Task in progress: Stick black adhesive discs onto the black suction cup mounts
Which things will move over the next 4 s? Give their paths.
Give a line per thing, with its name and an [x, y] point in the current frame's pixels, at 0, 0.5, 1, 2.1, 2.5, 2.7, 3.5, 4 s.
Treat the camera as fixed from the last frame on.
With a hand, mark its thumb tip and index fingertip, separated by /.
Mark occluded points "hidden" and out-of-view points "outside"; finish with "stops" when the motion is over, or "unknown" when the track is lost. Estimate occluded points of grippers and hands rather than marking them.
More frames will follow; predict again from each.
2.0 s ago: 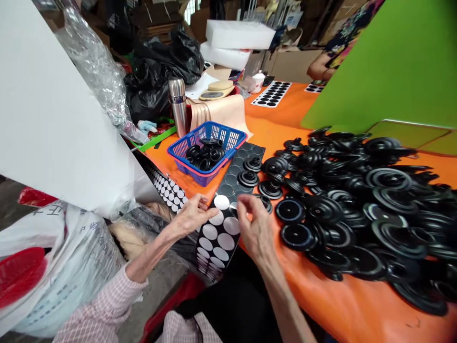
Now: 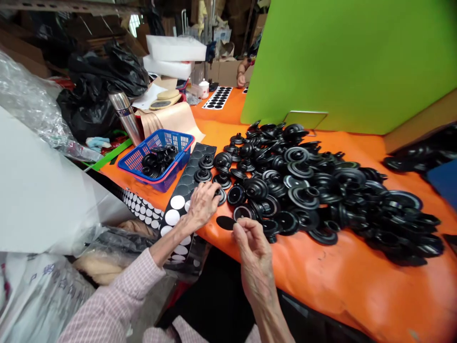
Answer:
black suction cup mount: [218, 195] [208, 210] [210, 221] [203, 219] [157, 144] [158, 152] stops
black adhesive disc: [226, 222] [223, 225] [214, 221] [204, 220] [157, 142] [158, 151] stops
left hand: [219, 195]/[221, 189] [208, 209]/[209, 206] [208, 228]/[211, 208] [196, 221]/[199, 209] [144, 159]/[146, 151] [166, 199]/[163, 195] [179, 198]/[182, 198] [192, 204]/[190, 204]
right hand: [236, 223]/[235, 227] [230, 227]/[237, 217] [221, 220]/[219, 226] [207, 219]/[213, 220] [169, 156]/[174, 160] [183, 187]/[184, 188] [193, 191]/[190, 193] [197, 215]/[197, 209]

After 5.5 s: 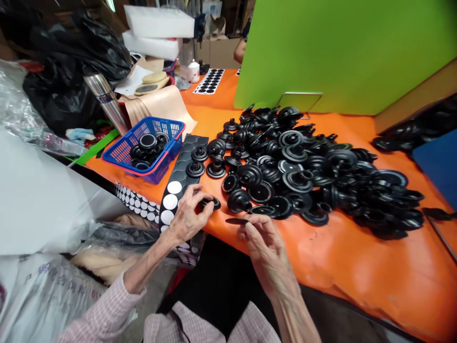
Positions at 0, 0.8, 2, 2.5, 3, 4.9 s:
black suction cup mount: [210, 203] [212, 214] [213, 214] [209, 214] [198, 212] [141, 154]
black adhesive disc: [236, 221] [228, 217] [215, 214] [210, 214] [200, 212] [141, 154]
left hand: [210, 205]/[215, 198] [214, 213]/[213, 204] [210, 220]/[215, 202] [207, 214]/[209, 203] [192, 208]/[195, 200] [185, 197]/[183, 199]
right hand: [247, 223]/[246, 224] [237, 219]/[239, 224] [223, 213]/[221, 220] [219, 214]/[218, 219] [202, 209]/[204, 212] [210, 191]/[204, 195]

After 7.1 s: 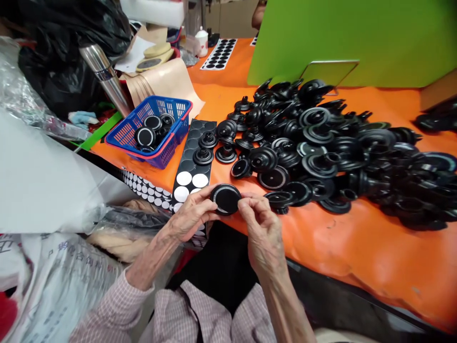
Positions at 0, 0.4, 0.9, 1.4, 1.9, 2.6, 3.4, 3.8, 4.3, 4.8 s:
black suction cup mount: [226, 199] [224, 199] [219, 199] [200, 189] [151, 122] stops
black suction cup mount: [241, 168] [241, 168] [241, 168] [241, 168] [241, 168] [241, 168] [241, 168] [241, 168] [236, 154] [235, 200]
black suction cup mount: [203, 155] [203, 155] [203, 155] [203, 155] [203, 155] [219, 170] stops
black adhesive disc: [227, 200] [224, 199] [218, 199] [192, 186] hidden hidden hidden hidden hidden hidden
black adhesive disc: hidden hidden hidden hidden hidden hidden hidden [234, 207] [266, 207] [264, 221]
left hand: [222, 205]/[232, 186] [221, 206]/[230, 186] [219, 197]/[222, 186] [191, 180]/[197, 173] [179, 179]/[172, 174] [183, 180]/[178, 180] [183, 178]/[176, 180] [236, 194]/[234, 195] [234, 151]/[237, 154] [234, 197]/[234, 191]
right hand: [241, 199]/[237, 207] [238, 199]/[233, 207] [230, 199]/[229, 205] [200, 184]/[203, 192] [205, 178]/[204, 173] [213, 175]/[207, 166] [209, 186]/[198, 185] [251, 201]/[247, 208] [287, 209]/[281, 212] [280, 223]/[276, 226]

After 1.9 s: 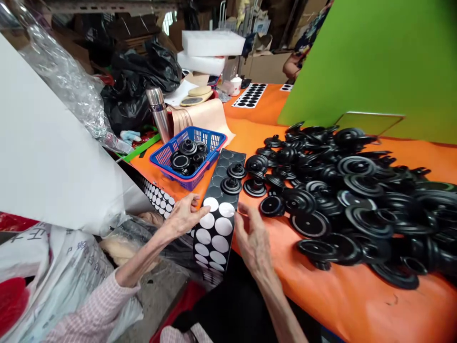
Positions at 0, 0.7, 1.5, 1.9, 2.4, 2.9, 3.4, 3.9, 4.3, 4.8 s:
black suction cup mount: [271, 206] [271, 206] [271, 206] [271, 206] [269, 190] [265, 239] [265, 243] [269, 248] [267, 247] [259, 245]
black suction cup mount: [231, 185] [247, 202] stops
black adhesive disc: hidden hidden hidden [261, 245] [300, 255] [298, 271] [292, 266] [266, 248] [265, 247] [257, 244]
left hand: [209, 204]/[201, 197] [213, 206]/[206, 205] [215, 205]/[206, 204] [271, 234]/[267, 234] [269, 188]/[271, 191] [267, 237]/[265, 229] [275, 249]/[264, 228] [277, 261]/[280, 238] [274, 259]/[278, 237] [268, 247]/[271, 237]
right hand: [236, 209]/[234, 203] [242, 207]/[236, 196] [241, 219]/[229, 214] [289, 246]/[282, 253] [338, 268]/[326, 268] [326, 282]/[319, 283] [325, 275]/[319, 281] [295, 256]/[288, 261] [289, 252]/[282, 258] [279, 250]/[278, 254]

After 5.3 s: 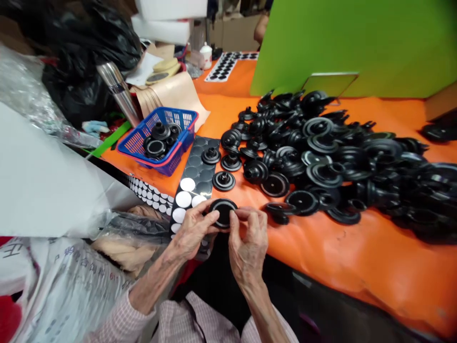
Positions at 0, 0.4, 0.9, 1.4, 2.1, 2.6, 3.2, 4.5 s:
black suction cup mount: [224, 213] [189, 163] [162, 142] stops
black suction cup mount: [255, 171] [255, 171] [255, 171] [255, 171] [255, 171] [255, 171] [256, 169] [231, 188]
black adhesive disc: [224, 213] [191, 163] [162, 141] stops
black adhesive disc: hidden hidden hidden hidden [229, 201] [231, 214] [255, 219] [274, 181]
left hand: [226, 215]/[227, 204] [177, 156]/[176, 147] [198, 193]/[193, 190] [198, 195]/[198, 193] [204, 195]/[199, 199] [237, 210]/[225, 203] [273, 174]/[255, 164] [237, 193]/[232, 177]
right hand: [236, 216]/[235, 219] [187, 154]/[192, 166] [203, 200]/[202, 191] [204, 192]/[205, 190] [228, 206]/[222, 201] [239, 212]/[245, 197] [274, 226]/[267, 222] [291, 182]/[285, 184]

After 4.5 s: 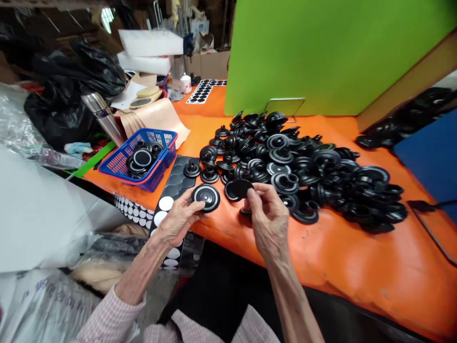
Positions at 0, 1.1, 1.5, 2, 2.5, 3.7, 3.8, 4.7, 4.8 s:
black suction cup mount: [206, 198] [213, 221] [212, 221] [207, 222] [175, 196] [142, 159] stops
black adhesive disc: [241, 189] [214, 221] [213, 221] [208, 222] [177, 196] [142, 158] stops
black adhesive disc: hidden hidden hidden hidden hidden hidden [184, 202] [248, 234] [248, 232]
left hand: [207, 202]/[204, 188] [211, 229]/[213, 209] [210, 227]/[212, 211] [205, 221]/[204, 210] [168, 188]/[170, 179] [170, 194]/[171, 196] [169, 193]/[165, 193] [238, 196]/[241, 186] [234, 192]/[233, 190]
right hand: [248, 189]/[245, 191] [223, 220]/[221, 227] [224, 219]/[222, 227] [217, 222]/[214, 227] [174, 189]/[180, 197] [188, 185]/[182, 190] [192, 191]/[186, 195] [260, 238]/[258, 240] [258, 238]/[256, 240]

